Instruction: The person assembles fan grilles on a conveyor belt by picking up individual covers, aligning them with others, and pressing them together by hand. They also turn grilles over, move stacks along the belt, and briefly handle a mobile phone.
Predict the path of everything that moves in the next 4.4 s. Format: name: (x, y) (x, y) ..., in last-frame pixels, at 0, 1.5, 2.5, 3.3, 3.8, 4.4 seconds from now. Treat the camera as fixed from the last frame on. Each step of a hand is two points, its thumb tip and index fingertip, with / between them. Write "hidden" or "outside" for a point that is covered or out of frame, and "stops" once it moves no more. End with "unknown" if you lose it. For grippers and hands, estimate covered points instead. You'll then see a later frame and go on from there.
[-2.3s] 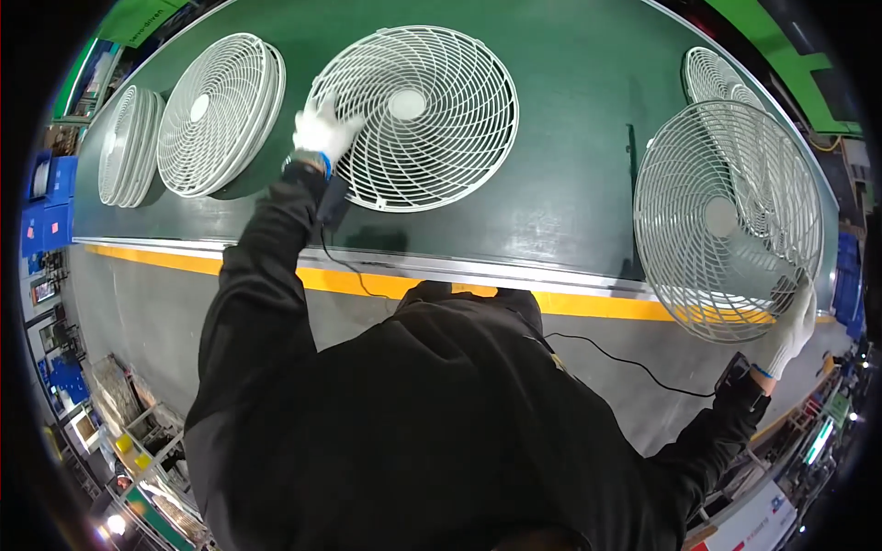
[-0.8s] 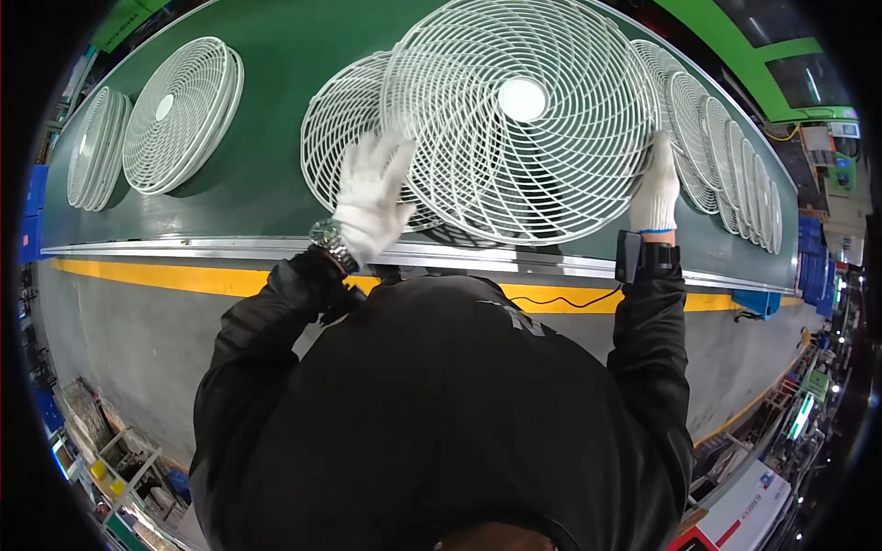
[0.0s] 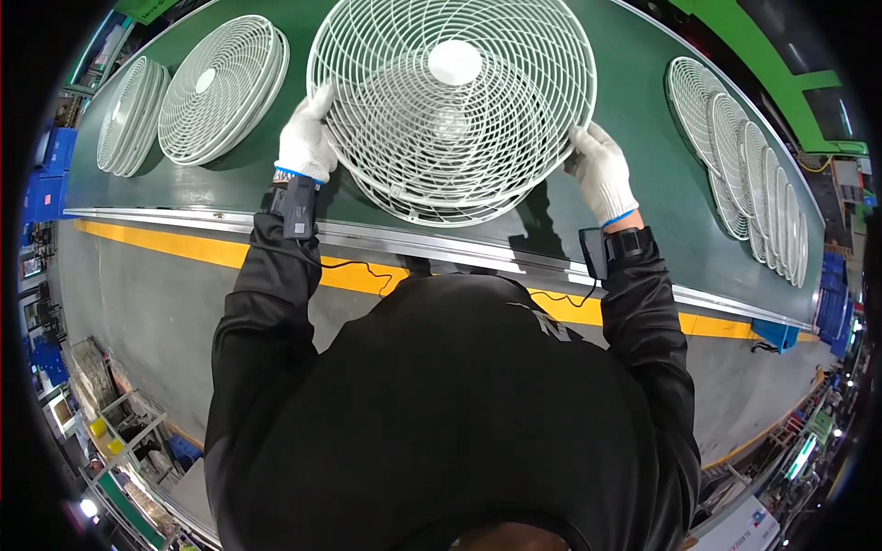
white round fan grille: (453, 76) (454, 123) (392, 90) (423, 112) (454, 118) (450, 119)
left hand: (324, 84)/(336, 79) (358, 139)/(359, 128) (288, 133)/(296, 123) (326, 147)/(330, 138) (361, 150)/(365, 143) (353, 141)/(355, 131)
right hand: (578, 129)/(575, 114) (540, 174)/(549, 152) (491, 173)/(520, 118) (503, 178)/(521, 154) (533, 180)/(547, 161) (522, 189)/(542, 174)

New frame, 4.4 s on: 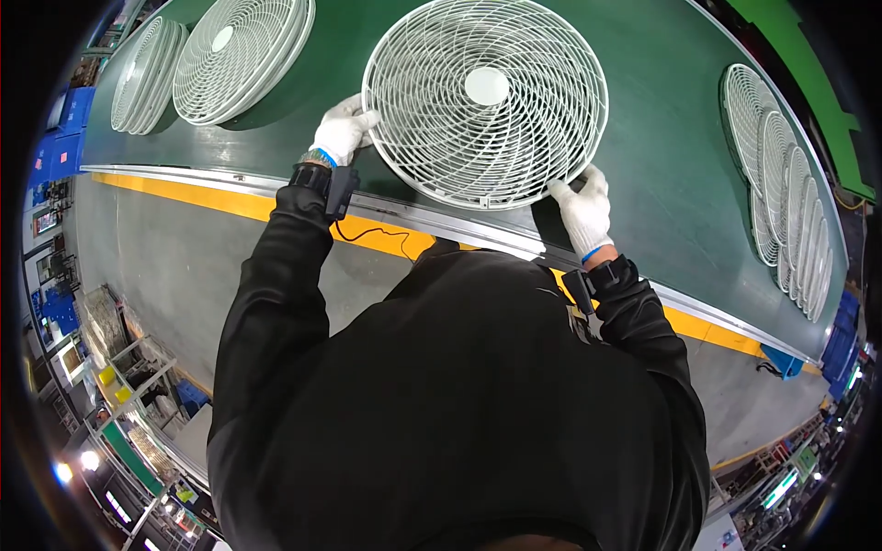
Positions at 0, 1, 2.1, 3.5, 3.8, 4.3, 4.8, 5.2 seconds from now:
white round fan grille: (485, 107) (488, 111) (488, 109) (485, 111) (485, 104) (495, 79) (503, 72) (513, 86)
white round fan grille: (485, 95) (488, 98) (488, 101) (484, 102) (486, 96) (493, 71) (501, 42) (511, 56)
left hand: (376, 110)/(380, 98) (379, 103)/(382, 89) (379, 113)/(377, 117) (381, 125)/(378, 113) (378, 121)/(379, 105) (375, 103)/(381, 74) (332, 51)/(340, 27) (353, 56)/(355, 24)
right hand: (556, 181)/(580, 166) (543, 193)/(570, 190) (582, 154)/(590, 164) (585, 138)/(597, 117) (587, 128)/(594, 111) (641, 78)/(625, 73) (687, 100)/(677, 84) (697, 92)/(703, 72)

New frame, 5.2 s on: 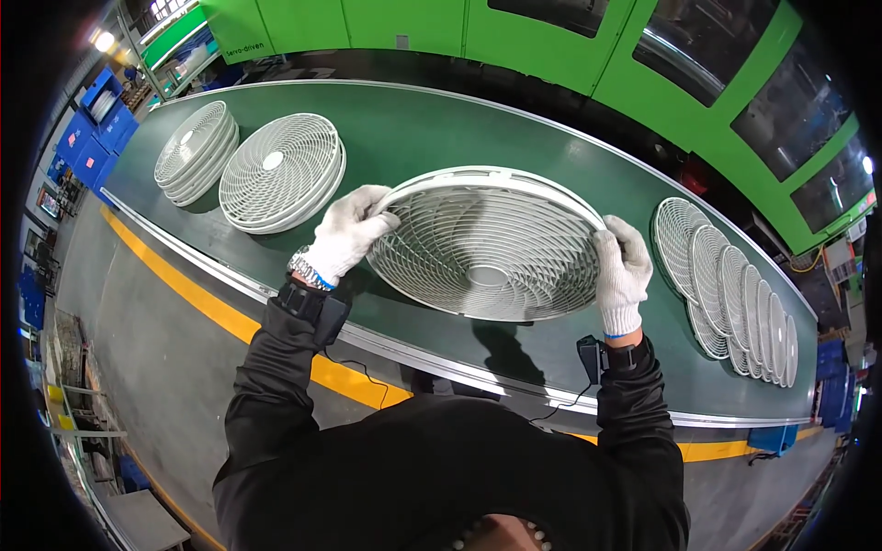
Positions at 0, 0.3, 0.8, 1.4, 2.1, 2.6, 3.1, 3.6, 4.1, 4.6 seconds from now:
white round fan grille: (487, 251) (480, 262) (475, 264) (431, 247) (280, 172) (281, 159) stops
white round fan grille: (487, 231) (486, 242) (480, 243) (426, 224) (271, 163) (273, 150) stops
white round fan grille: (675, 241) (675, 241) (675, 241) (675, 241) (675, 241) (675, 241) (675, 241) (684, 242) (640, 273) (621, 295)
white round fan grille: (706, 271) (706, 271) (706, 271) (706, 271) (706, 271) (706, 271) (706, 271) (714, 270) (755, 272) (738, 284)
left hand: (394, 219)/(396, 197) (440, 218)/(462, 179) (426, 202)/(455, 178) (367, 235)/(366, 219) (240, 200)/(256, 209) (365, 252)/(365, 267) (606, 289)/(604, 292) (670, 253)/(668, 249) (581, 257)/(577, 252) (486, 247)/(470, 231)
right hand: (602, 235)/(607, 220) (587, 241)/(595, 222) (577, 239)/(583, 220) (591, 258)/(604, 235) (564, 357)/(575, 339) (591, 371)/(596, 356) (688, 353)/(694, 344) (706, 312)/(709, 299) (778, 323)/(783, 314) (776, 324)/(782, 309)

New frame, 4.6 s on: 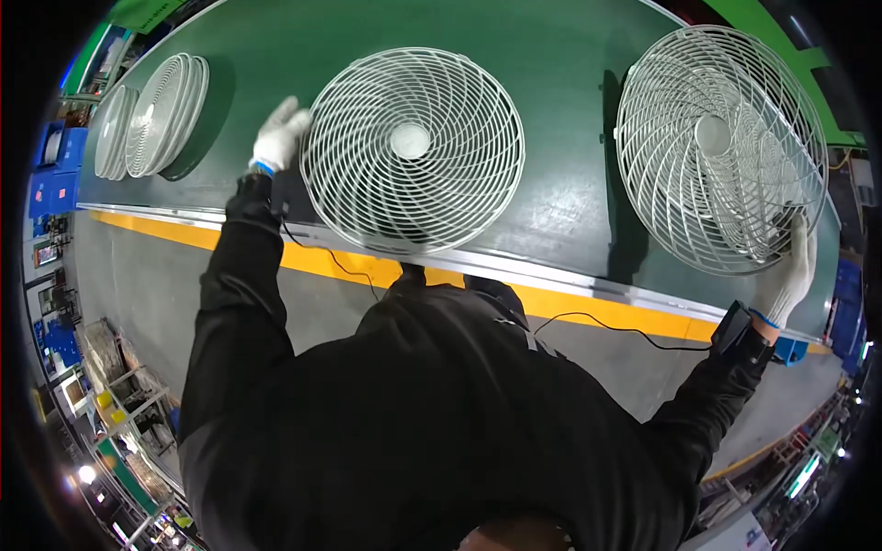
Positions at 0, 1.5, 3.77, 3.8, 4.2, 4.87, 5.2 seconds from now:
white round fan grille: (411, 145) (411, 145) (431, 143) stops
white round fan grille: (715, 141) (568, 77) (432, 129) stops
left hand: (308, 116)/(302, 103) (312, 27)/(370, 48) (327, 172)/(335, 159) (327, 172)/(334, 159) (325, 175)/(326, 161) (326, 182)/(329, 183) (325, 184)/(328, 190)
right hand: (783, 233)/(796, 211) (725, 161)/(715, 136) (549, 201)/(556, 170) (549, 201)/(555, 170) (543, 192)/(550, 167) (561, 155)/(574, 170) (561, 154)/(574, 170)

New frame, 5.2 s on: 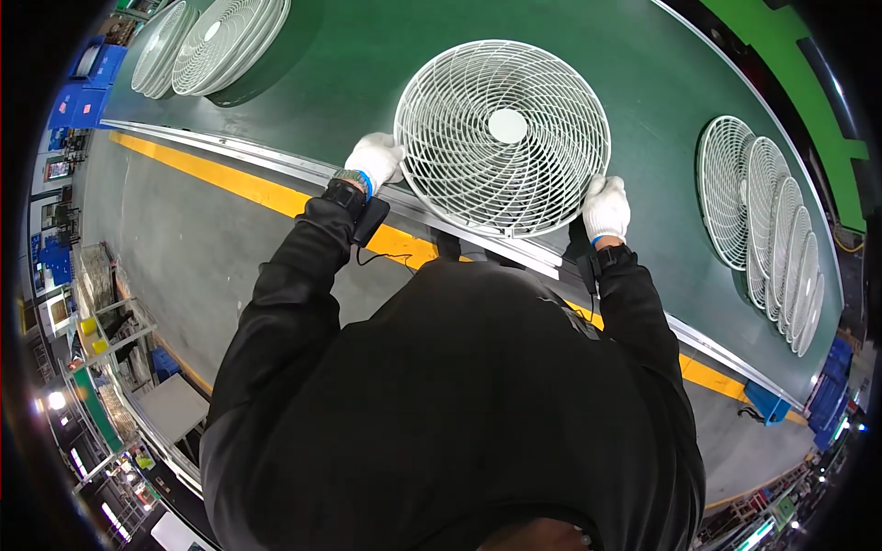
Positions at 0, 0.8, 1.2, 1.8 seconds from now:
white round fan grille: (504, 141) (504, 137) (507, 139) (528, 81)
white round fan grille: (506, 131) (505, 132) (510, 134) (527, 59)
left hand: (404, 147)/(402, 152) (408, 105)/(408, 105) (407, 106)/(407, 108) (388, 18)/(393, 13)
right hand: (600, 172)/(606, 186) (596, 131)/(607, 124) (597, 131)/(608, 127) (678, 79)/(664, 74)

